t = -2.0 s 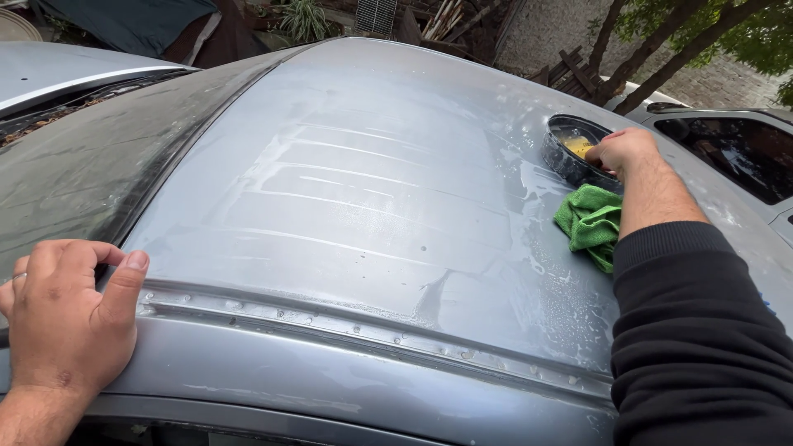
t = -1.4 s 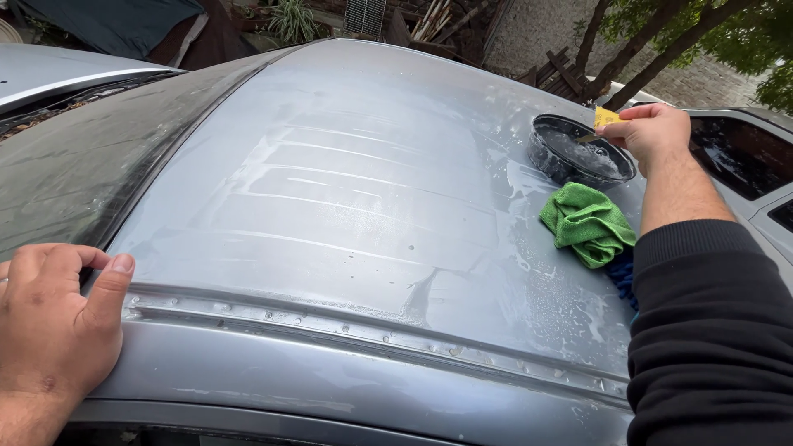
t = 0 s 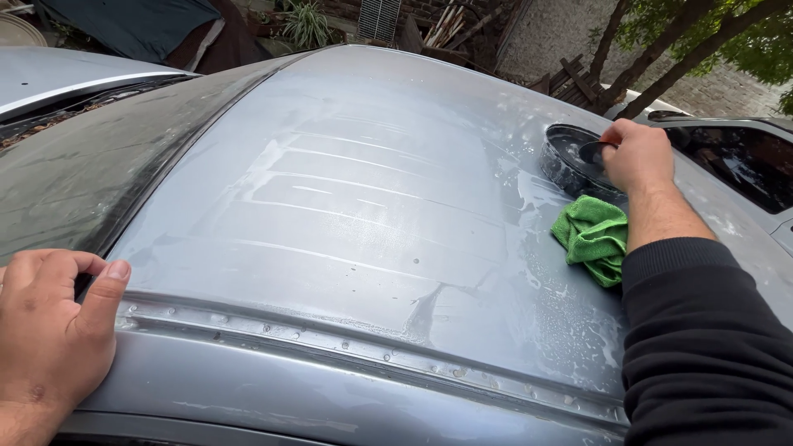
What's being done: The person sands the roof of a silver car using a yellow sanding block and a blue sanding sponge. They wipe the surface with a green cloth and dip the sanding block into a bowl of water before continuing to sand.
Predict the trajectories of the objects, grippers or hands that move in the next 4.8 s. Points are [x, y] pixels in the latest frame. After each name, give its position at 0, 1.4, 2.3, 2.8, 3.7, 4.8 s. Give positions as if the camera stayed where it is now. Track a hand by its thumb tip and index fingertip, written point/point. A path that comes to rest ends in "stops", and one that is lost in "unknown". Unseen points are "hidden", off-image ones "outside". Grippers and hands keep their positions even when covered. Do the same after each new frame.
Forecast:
yellow sandpaper sheet: [592, 151] [549, 127] [458, 281] [448, 267] [448, 215] [415, 208]
left hand: [118, 268]/[97, 279] [147, 257]/[124, 258] [136, 259]/[114, 262] [139, 260]/[122, 262] [137, 265]/[121, 265] [134, 270]/[121, 261]
right hand: [612, 144]/[616, 135] [582, 150]/[566, 110] [483, 299]/[449, 273] [415, 296]/[460, 242] [409, 249]/[444, 198] [394, 242]/[401, 204]

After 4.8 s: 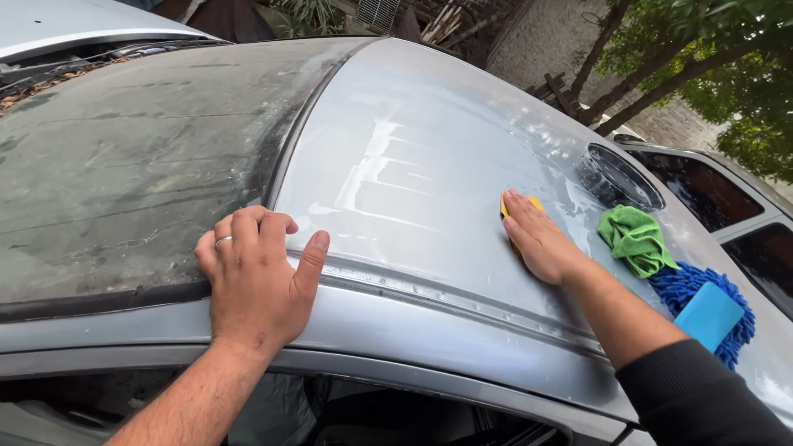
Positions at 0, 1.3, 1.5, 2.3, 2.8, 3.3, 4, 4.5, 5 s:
yellow sandpaper sheet: [518, 211] [486, 222] [511, 195] [485, 179] [445, 206] [428, 194] [416, 194] [443, 175] [504, 206]
left hand: [329, 241]/[297, 231] [332, 244]/[297, 230] [336, 244]/[301, 228] [344, 244]/[307, 227] [343, 243]/[304, 223] [340, 240]/[300, 221] [342, 241]/[303, 220] [337, 232]/[300, 211] [334, 229]/[294, 205]
right hand: [503, 237]/[498, 205] [480, 240]/[486, 199] [487, 222]/[495, 186] [454, 218]/[460, 179] [429, 224]/[435, 179] [420, 205]/[431, 168] [400, 214]/[407, 171] [423, 190]/[436, 158] [501, 240]/[486, 198]

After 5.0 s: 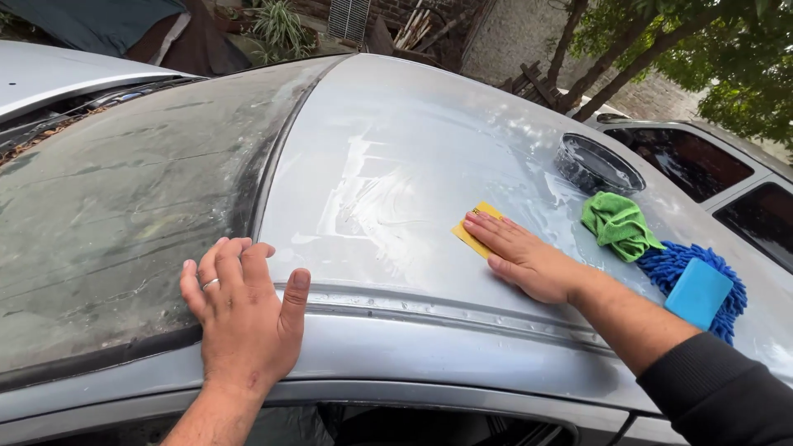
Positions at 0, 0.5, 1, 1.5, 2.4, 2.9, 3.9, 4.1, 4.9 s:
yellow sandpaper sheet: [480, 229] [511, 279] [530, 281] [465, 264] [444, 262] [383, 244] [364, 252] [320, 249] [345, 254]
left hand: [308, 272]/[270, 250] [282, 284]/[254, 246] [292, 281]/[260, 249] [297, 280]/[263, 249] [284, 297]/[255, 254] [293, 295]/[264, 248] [256, 305]/[243, 253] [239, 312]/[228, 257] [253, 296]/[239, 253]
right hand: [479, 263]/[462, 222] [497, 323]/[469, 267] [523, 368]/[472, 284] [462, 359]/[412, 275] [442, 339]/[400, 262] [377, 337]/[334, 258] [374, 359]/[338, 270] [338, 352]/[303, 265] [352, 352]/[316, 269]

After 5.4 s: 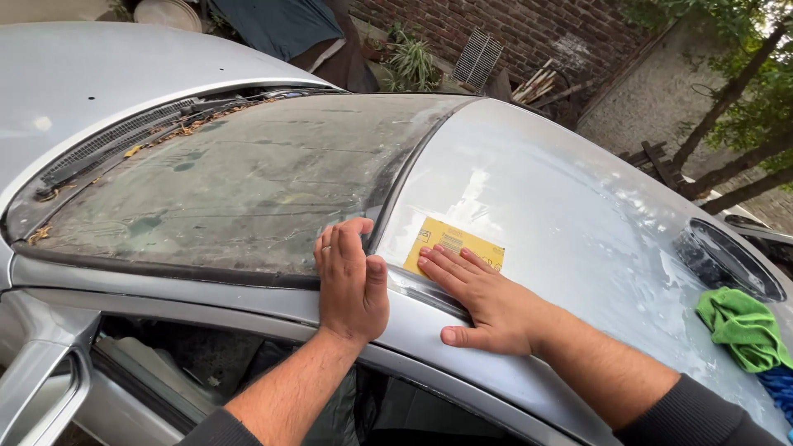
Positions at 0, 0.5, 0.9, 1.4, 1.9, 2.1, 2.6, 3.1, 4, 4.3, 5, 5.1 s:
yellow sandpaper sheet: [455, 251] [419, 237] [423, 227] [467, 260] [460, 252] [468, 260] [478, 270] [644, 332] [656, 344] stops
green microfiber cloth: [745, 327] [745, 327] [745, 327] [745, 327] [745, 327] [745, 327] [745, 327] [745, 327] [727, 324] [745, 250] [423, 281] [418, 275]
left hand: [376, 259]/[362, 224] [379, 261]/[366, 231] [380, 265]/[364, 236] [373, 262]/[360, 236] [381, 264]/[362, 236] [383, 264]/[367, 235] [385, 267]/[372, 235] [359, 252]/[354, 239] [407, 264]/[377, 238] [394, 268]/[370, 237] [405, 364]/[391, 307] [434, 323]/[416, 267]
right hand: [434, 338]/[415, 258] [412, 325]/[393, 254] [405, 318]/[395, 246] [439, 341]/[431, 260] [429, 342]/[424, 259] [457, 338]/[446, 262] [474, 354]/[460, 276] [653, 378]/[635, 328] [751, 353]/[748, 330] [775, 269]/[781, 263] [367, 340]/[385, 303] [390, 360]/[385, 291]

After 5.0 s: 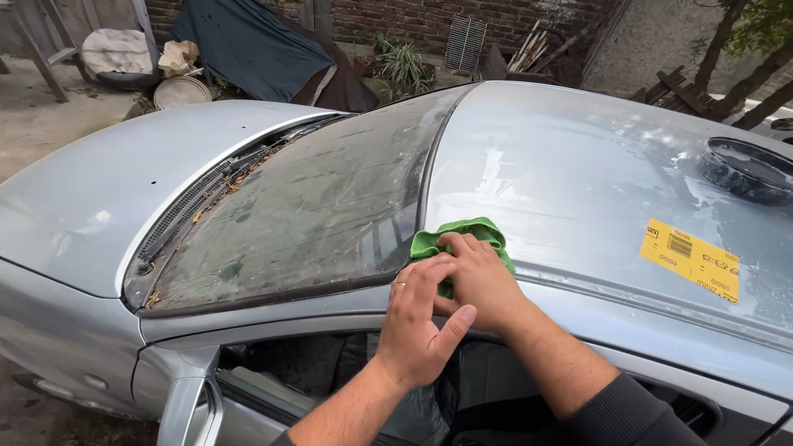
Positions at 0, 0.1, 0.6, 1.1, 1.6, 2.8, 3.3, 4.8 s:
green microfiber cloth: [463, 245] [459, 240] [463, 243] [459, 250] [487, 249] [461, 243] [439, 220] [470, 200]
left hand: [463, 303]/[443, 265] [478, 270]/[455, 234] [503, 270]/[478, 232] [478, 267]/[456, 251] [503, 265]/[488, 254] [459, 256]/[462, 236] [440, 207]/[423, 205] [471, 178]/[476, 157]
right hand: [430, 299]/[437, 269] [451, 308]/[435, 258] outside outside [774, 323]/[788, 331] [782, 326]/outside [791, 335]/outside [727, 308]/[729, 287]

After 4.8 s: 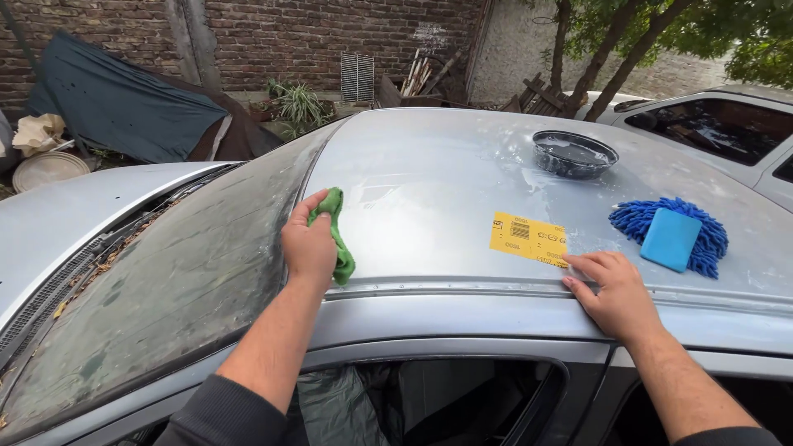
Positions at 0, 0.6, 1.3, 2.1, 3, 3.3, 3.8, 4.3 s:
yellow sandpaper sheet: [529, 239] [552, 257] [668, 239] [681, 278] [667, 270] [647, 261] [645, 260] [639, 263]
green microfiber cloth: [332, 235] [402, 231] [396, 188] [579, 206] [614, 226] [483, 179] [384, 277] [373, 286]
left hand: [326, 215]/[327, 193] [411, 232]/[417, 221] [394, 167]/[396, 149] [571, 185]/[581, 173] [603, 208]/[616, 202] [465, 150]/[473, 140] [374, 223]/[373, 247] [372, 246]/[369, 268]
right hand: [565, 279]/[565, 260] [589, 274]/[590, 270] [698, 275]/[697, 274] [703, 276]/[698, 280] [691, 278]/[692, 277] [685, 273]/[686, 274] [684, 273]/[687, 277] [677, 273]/[682, 276]

